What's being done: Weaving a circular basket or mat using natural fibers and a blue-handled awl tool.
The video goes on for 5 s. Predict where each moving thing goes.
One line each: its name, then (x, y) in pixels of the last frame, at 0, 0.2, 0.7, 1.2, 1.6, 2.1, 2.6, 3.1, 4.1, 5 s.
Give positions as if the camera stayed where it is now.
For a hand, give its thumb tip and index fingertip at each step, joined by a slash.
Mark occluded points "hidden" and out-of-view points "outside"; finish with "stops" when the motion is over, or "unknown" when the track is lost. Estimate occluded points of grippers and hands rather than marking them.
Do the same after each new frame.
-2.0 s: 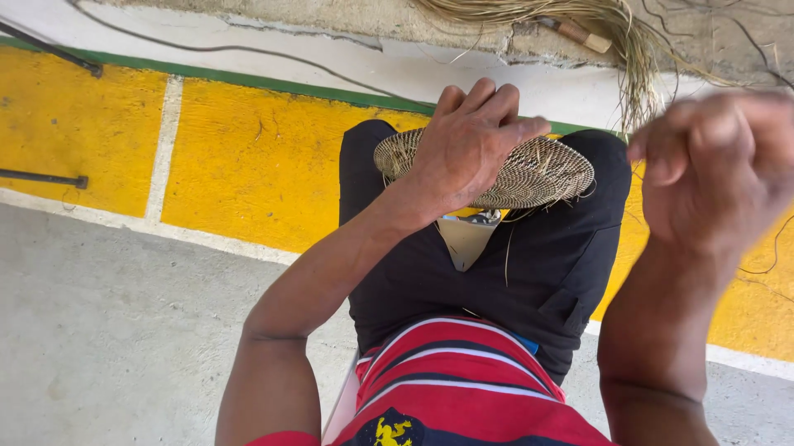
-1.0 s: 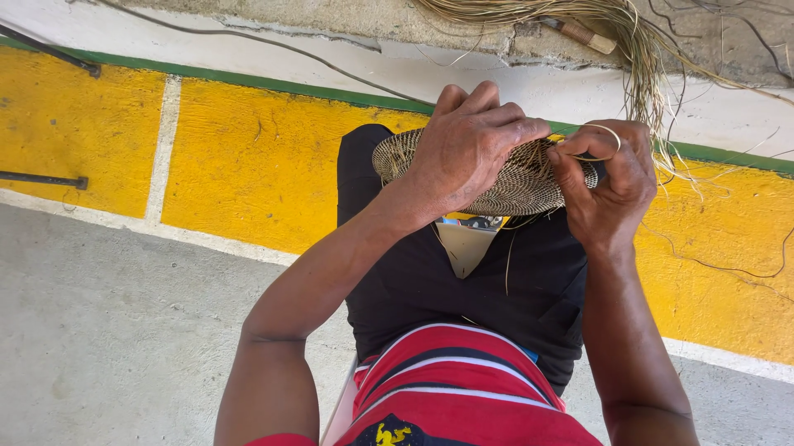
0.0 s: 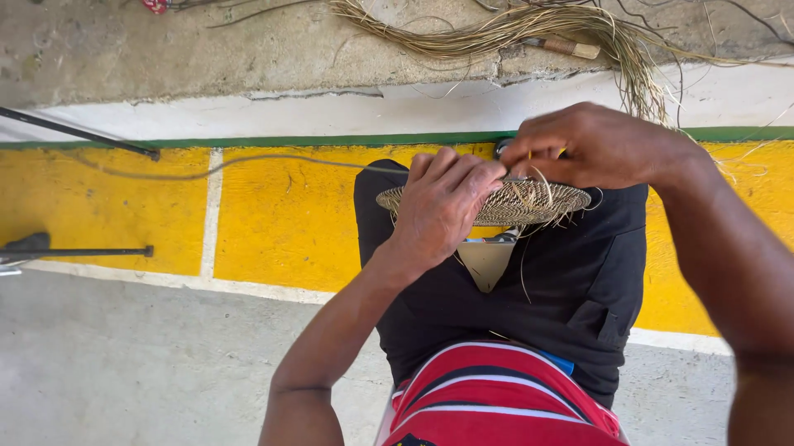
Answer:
round woven fiber mat: (484, 202) (488, 205) (492, 190) (488, 189) (485, 190) (481, 189) (478, 191) (477, 193) (495, 186) (480, 182)
thin pale fiber strand: (543, 185) (532, 218) (514, 128) (497, 123) (540, 122) (547, 150) (553, 144) (532, 173) (510, 137) (532, 144)
left hand: (500, 192)/(505, 169) (499, 197)/(502, 179) (502, 171)/(511, 154) (491, 164)/(506, 148) (489, 168)/(508, 147) (484, 169)/(506, 144) (486, 170)/(507, 145) (487, 176)/(510, 151) (501, 165)/(506, 153) (478, 159)/(504, 138)
right hand: (519, 163)/(503, 146) (519, 191)/(503, 176) (520, 143)/(503, 128) (492, 55)/(509, 74) (620, 113)/(588, 123) (518, 183)/(522, 172) (519, 180)/(526, 166) (525, 175)/(520, 151) (500, 111)/(507, 116) (548, 198)/(548, 182)

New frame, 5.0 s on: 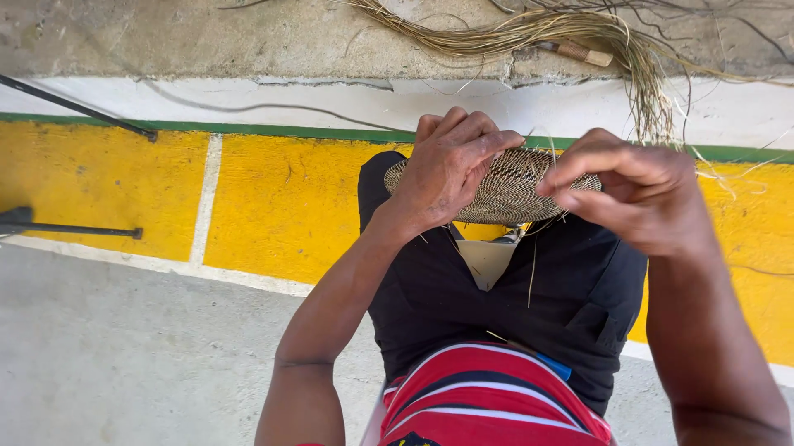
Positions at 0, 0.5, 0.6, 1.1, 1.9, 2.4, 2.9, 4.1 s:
round woven fiber mat: (493, 185) (485, 185) (483, 185) (480, 189) (483, 193) (489, 191) (484, 184) (476, 190)
thin pale fiber strand: (551, 146) (543, 140) (549, 137) (549, 146) (522, 148) (516, 129) (529, 131) (536, 144)
left hand: (491, 162)/(519, 143) (485, 156)/(514, 139) (489, 155)/(516, 139) (501, 161)/(522, 141) (511, 170)/(509, 163) (510, 161)/(513, 156) (497, 155)/(510, 143) (492, 163)/(512, 142)
right hand: (563, 200)/(565, 184) (524, 163)/(537, 152) (528, 160)/(543, 152) (526, 164)/(532, 159) (573, 36)/(572, 50) (504, 91)/(543, 113) (591, 120)/(580, 137) (517, 167)/(521, 159)

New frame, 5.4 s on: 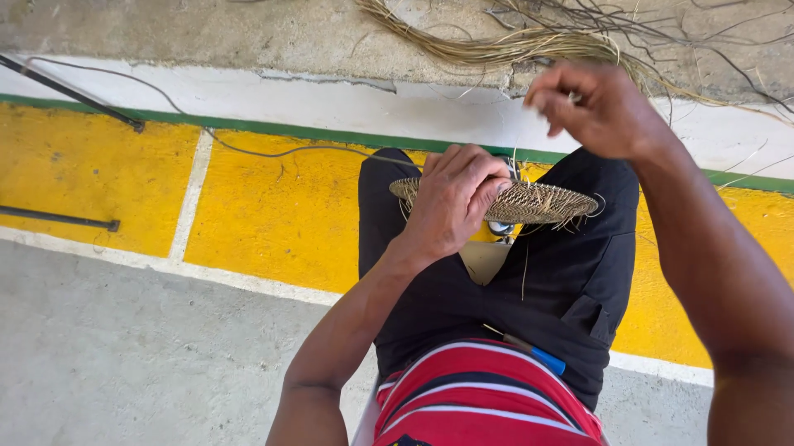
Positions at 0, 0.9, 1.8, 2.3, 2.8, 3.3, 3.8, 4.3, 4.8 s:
thin pale fiber strand: (515, 155) (509, 148) (526, 144) (544, 128) (542, 185) (551, 175) (549, 169) (554, 203) (538, 157)
left hand: (507, 189)/(505, 178) (489, 185)/(488, 174) (496, 185)/(513, 172) (506, 182)/(507, 171) (501, 180)/(530, 162) (499, 182)/(531, 165) (503, 175)/(534, 157) (524, 215)/(523, 201) (519, 198)/(521, 185)
right hand: (539, 94)/(535, 96) (535, 141)/(538, 161) (545, 200)/(549, 190) (543, 152)/(543, 164) (533, 225)/(540, 193) (533, 193)/(547, 186) (531, 182)/(542, 178) (573, 185)/(563, 170) (555, 157)/(550, 154)

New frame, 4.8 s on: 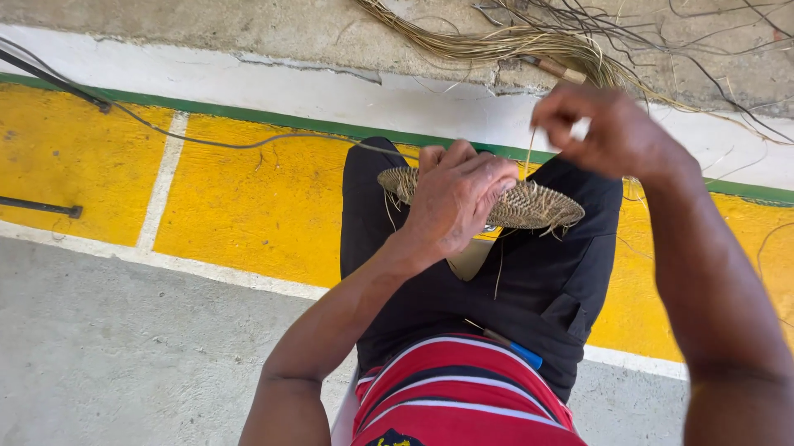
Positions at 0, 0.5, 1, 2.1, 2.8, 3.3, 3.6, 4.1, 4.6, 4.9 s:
round woven fiber mat: (480, 198) (481, 187) (474, 187) (475, 186) (472, 184) (479, 194) (484, 192) (492, 192) (486, 186) (484, 188)
thin pale fiber strand: (530, 149) (529, 130) (539, 161) (540, 157) (534, 153) (522, 151) (515, 151) (510, 152) hidden hidden
left hand: (510, 188)/(514, 175) (511, 164)/(521, 156) (493, 167)/(513, 154) (498, 165)/(522, 146) (503, 164)/(524, 144) (501, 170)/(503, 163) (506, 168)/(504, 165) (503, 166)/(514, 157) (493, 165)/(514, 148) (498, 167)/(519, 151)
right hand: (547, 149)/(541, 146) (528, 84)/(562, 113) (576, 136)/(557, 148) (524, 173)/(541, 168) (520, 166)/(531, 162) (524, 169)/(509, 153) (533, 111)/(526, 106) (514, 111)/(543, 135) (530, 140)/(528, 148) (532, 188)/(522, 169)

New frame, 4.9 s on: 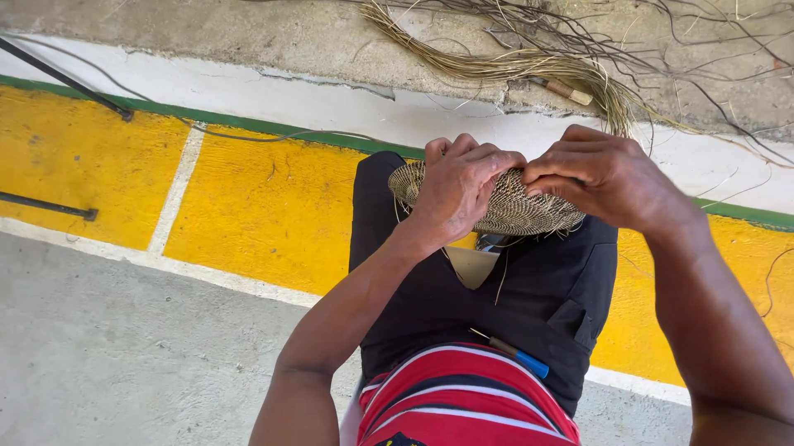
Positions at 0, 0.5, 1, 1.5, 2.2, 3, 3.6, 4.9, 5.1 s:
left hand: (501, 178)/(520, 162) (497, 180)/(526, 161) (497, 178)/(522, 156) (503, 172)/(517, 153) (498, 199)/(493, 191) (503, 178)/(512, 168) (498, 177)/(514, 160) (504, 169)/(518, 135) (506, 169)/(508, 159)
right hand: (534, 196)/(524, 178) (532, 186)/(540, 175) (523, 180)/(530, 173) (519, 178)/(531, 174) (518, 188)/(507, 176) (524, 144)/(539, 160) (529, 151)/(553, 166) (517, 173)/(532, 172) (518, 177)/(532, 172)

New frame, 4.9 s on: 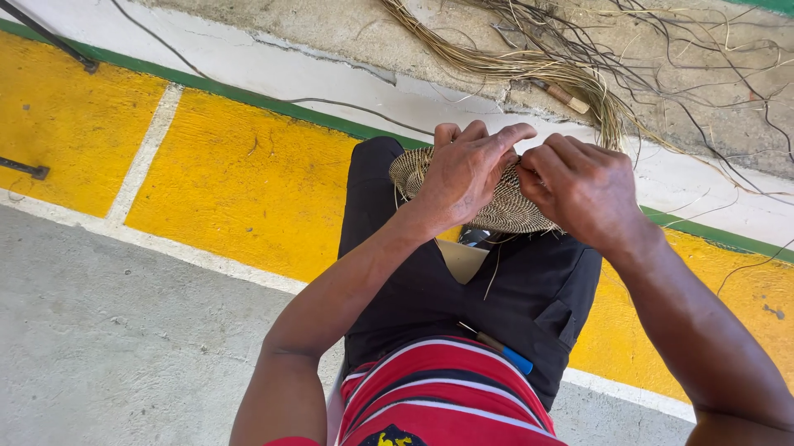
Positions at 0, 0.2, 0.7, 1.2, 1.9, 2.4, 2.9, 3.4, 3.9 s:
round woven fiber mat: (485, 191) (488, 190) (489, 199) (496, 200) (500, 194) (493, 197) (494, 198) (493, 196) (476, 222)
left hand: (513, 163)/(532, 130) (515, 163)/(519, 153) (508, 179)/(506, 168) (514, 182)/(511, 175) (512, 171)/(516, 162) (497, 172)/(528, 152) (496, 187)/(501, 155) (512, 186)/(530, 180) (444, 217)/(435, 197)
right hand: (525, 168)/(540, 169) (526, 172)/(542, 169) (534, 172)/(526, 155) (544, 130)/(538, 130) (524, 147)/(542, 164) (529, 179)/(525, 160) (528, 181)/(521, 164) (524, 185)/(521, 166) (519, 235)/(514, 217)

